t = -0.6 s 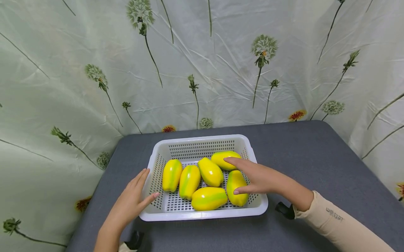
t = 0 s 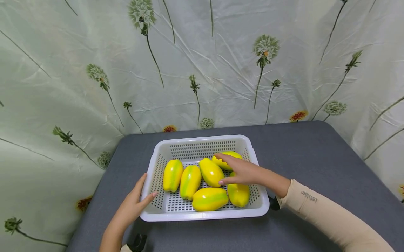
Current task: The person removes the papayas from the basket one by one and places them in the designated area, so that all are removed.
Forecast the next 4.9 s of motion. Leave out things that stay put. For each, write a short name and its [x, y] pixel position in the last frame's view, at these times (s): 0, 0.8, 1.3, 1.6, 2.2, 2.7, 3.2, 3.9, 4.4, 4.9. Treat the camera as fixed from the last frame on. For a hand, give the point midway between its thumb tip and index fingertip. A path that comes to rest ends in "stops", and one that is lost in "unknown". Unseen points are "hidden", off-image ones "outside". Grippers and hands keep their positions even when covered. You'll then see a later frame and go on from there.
yellow papaya: [211, 172] [212, 173] [213, 177] [213, 175] [211, 167] [219, 156] [242, 146] [266, 149] [267, 159] [269, 158]
right hand: [215, 169] [212, 172] [212, 177] [212, 176] [212, 167] [222, 156] [247, 148] [270, 149] [271, 158] [274, 154]

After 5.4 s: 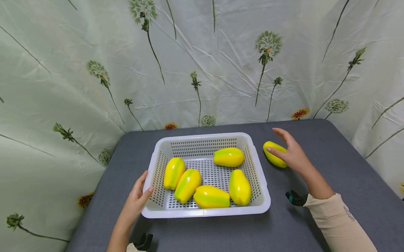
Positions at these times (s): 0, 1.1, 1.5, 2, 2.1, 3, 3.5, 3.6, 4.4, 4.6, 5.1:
yellow papaya: [229, 157] [229, 157] [229, 157] [226, 157] [224, 158] [219, 155] [221, 144] [223, 142] [261, 133] [277, 134] [295, 144]
right hand: [270, 138] [222, 137] [219, 145] [219, 150] [219, 153] [218, 153] [222, 142] [224, 139] [265, 130] [282, 131] [299, 140]

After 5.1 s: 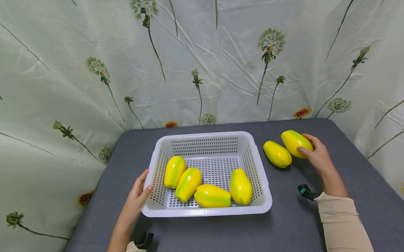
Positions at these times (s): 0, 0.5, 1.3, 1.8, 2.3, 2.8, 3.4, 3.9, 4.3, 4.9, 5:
yellow papaya: [213, 196] [213, 196] [213, 196] [213, 196] [213, 196] [213, 196] [212, 196] [212, 196] [210, 182] [212, 161] [213, 159]
right hand: [301, 140] [301, 146] [288, 125] [243, 127] [211, 153] [199, 179] [202, 193] [203, 193] [204, 180] [209, 156] [211, 154]

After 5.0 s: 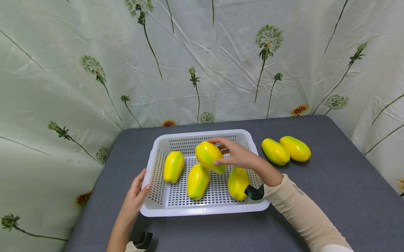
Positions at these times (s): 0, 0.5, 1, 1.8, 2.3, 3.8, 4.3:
yellow papaya: [211, 157] [221, 148] [243, 147] [280, 170] [284, 181] [286, 175] [286, 175]
right hand: [209, 153] [222, 144] [246, 143] [281, 164] [281, 172] [238, 137] [208, 146]

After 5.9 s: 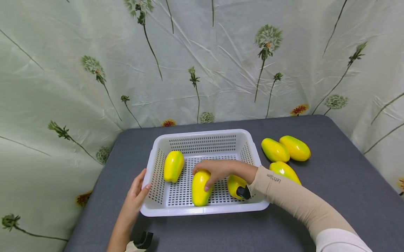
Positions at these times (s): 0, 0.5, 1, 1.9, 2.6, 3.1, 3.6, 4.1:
yellow papaya: [202, 188] [199, 179] [199, 168] [216, 150] [239, 145] [263, 145] [294, 154] [312, 170]
right hand: [196, 183] [195, 175] [197, 162] [218, 146] [244, 142] [270, 143] [302, 155] [322, 172]

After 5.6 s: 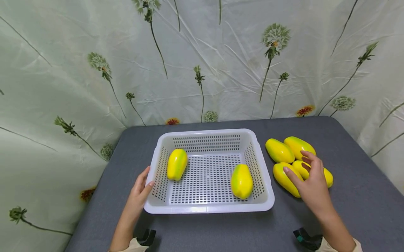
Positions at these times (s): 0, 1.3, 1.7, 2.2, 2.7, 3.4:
yellow papaya: [242, 181] [238, 182] [230, 186] [223, 179] [230, 162] [287, 150]
right hand: [294, 162] [229, 179] [226, 186] [222, 179] [232, 163] [291, 152]

